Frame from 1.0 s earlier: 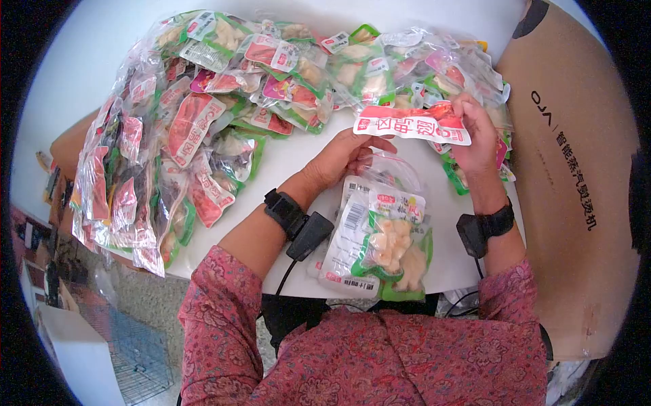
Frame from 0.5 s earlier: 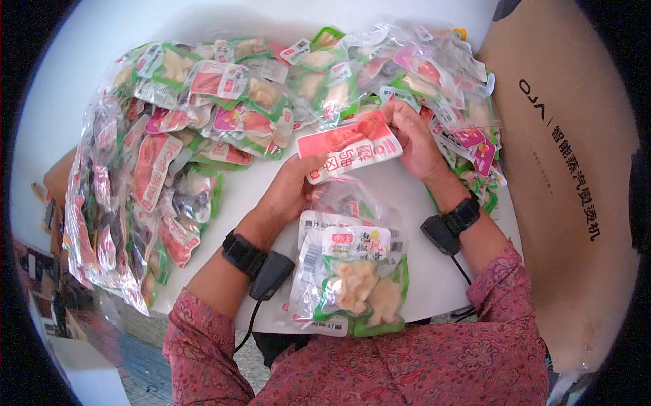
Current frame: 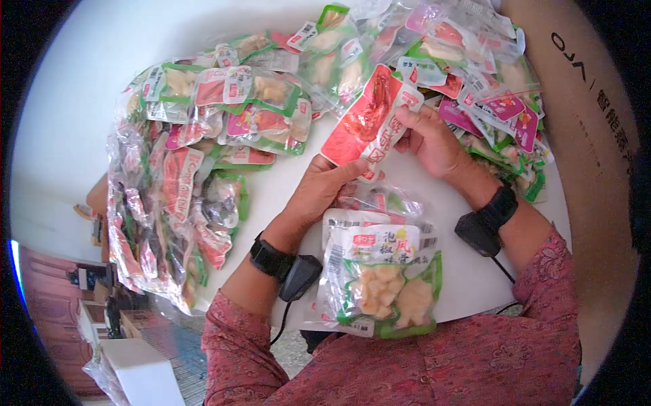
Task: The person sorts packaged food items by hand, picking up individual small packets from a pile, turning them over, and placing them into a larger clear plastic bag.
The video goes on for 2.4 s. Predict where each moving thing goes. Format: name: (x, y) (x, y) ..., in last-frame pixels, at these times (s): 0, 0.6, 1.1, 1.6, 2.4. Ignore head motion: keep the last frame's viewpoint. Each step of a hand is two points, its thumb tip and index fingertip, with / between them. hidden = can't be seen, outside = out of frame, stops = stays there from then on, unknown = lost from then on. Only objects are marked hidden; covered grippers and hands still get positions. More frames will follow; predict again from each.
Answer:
red and white snack packet: (371, 121) (375, 124) (380, 124) (371, 153) (373, 157)
left hand: (363, 159)/(371, 160) (355, 153)/(364, 149) (371, 166)/(381, 160) (365, 157)/(370, 174) (363, 159)/(357, 181)
right hand: (401, 108)/(387, 116) (395, 118)/(382, 126) (393, 120)/(377, 129) (387, 117)/(389, 118) unknown

